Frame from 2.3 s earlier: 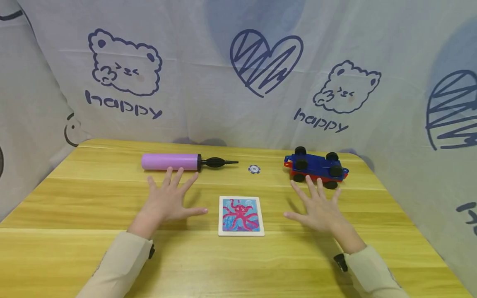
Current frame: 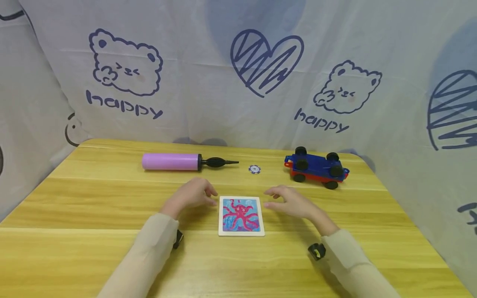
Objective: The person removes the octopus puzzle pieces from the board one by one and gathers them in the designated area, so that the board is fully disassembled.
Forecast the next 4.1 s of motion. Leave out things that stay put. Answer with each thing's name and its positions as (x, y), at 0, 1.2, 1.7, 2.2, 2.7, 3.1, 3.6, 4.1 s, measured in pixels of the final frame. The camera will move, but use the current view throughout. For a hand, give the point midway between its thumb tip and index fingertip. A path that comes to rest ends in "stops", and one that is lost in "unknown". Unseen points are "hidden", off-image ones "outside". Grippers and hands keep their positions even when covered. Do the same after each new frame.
right hand: (262, 196) (242, 198) (232, 200) stops

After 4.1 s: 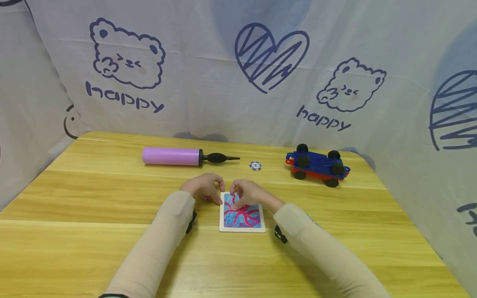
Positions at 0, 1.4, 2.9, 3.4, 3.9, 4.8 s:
light blue corner puzzle piece: (229, 199) (229, 198) (267, 191) (267, 194) stops
right hand: (231, 199) (231, 193) (267, 186) (267, 188) (265, 187) (242, 188)

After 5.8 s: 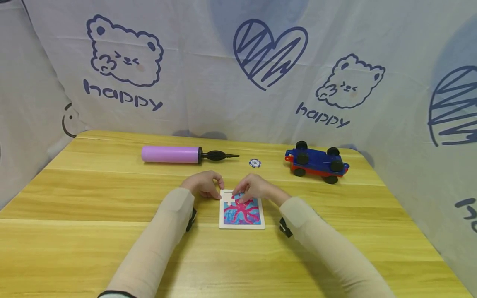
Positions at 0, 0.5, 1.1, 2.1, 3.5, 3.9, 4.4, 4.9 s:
blue and pink edge puzzle piece: (239, 197) (239, 197) (239, 196) (241, 195) (263, 188) (275, 188) (282, 189) (279, 190)
right hand: (234, 195) (233, 196) (234, 196) (236, 192) (260, 184) (273, 183) (280, 185) (277, 185)

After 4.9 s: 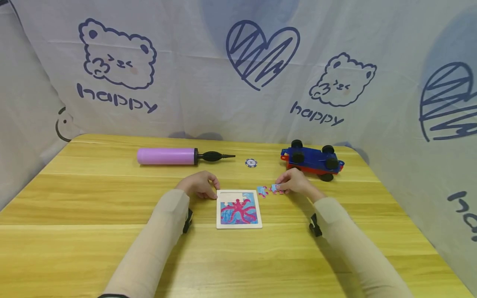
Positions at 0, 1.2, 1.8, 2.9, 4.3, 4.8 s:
right hand: (273, 184) (269, 181) (255, 184) (245, 197) stops

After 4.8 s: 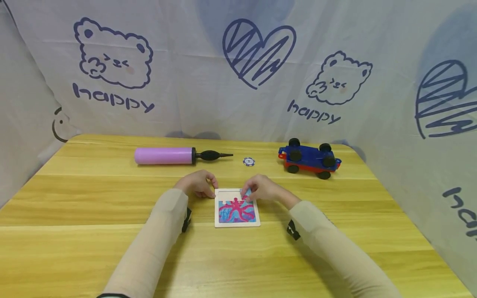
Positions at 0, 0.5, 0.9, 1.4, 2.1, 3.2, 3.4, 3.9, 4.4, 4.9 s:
light blue corner puzzle piece: (248, 193) (250, 189) (259, 185) (280, 183) (288, 187) stops
right hand: (242, 195) (246, 188) (256, 184) (275, 182) (283, 186) (282, 185) (280, 181) (267, 180) (253, 184) (238, 188)

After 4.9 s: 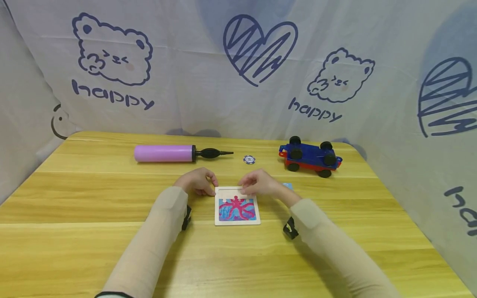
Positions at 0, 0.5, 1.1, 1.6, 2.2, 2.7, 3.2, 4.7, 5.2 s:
puzzle piece with red tentacles: (224, 204) (224, 204) (224, 204) (224, 204) (225, 204) (225, 204) (225, 203) (226, 202) (231, 197)
right hand: (239, 187) (230, 197) (228, 201) (227, 203) (227, 203) (227, 202) (227, 201) (228, 199) (233, 194)

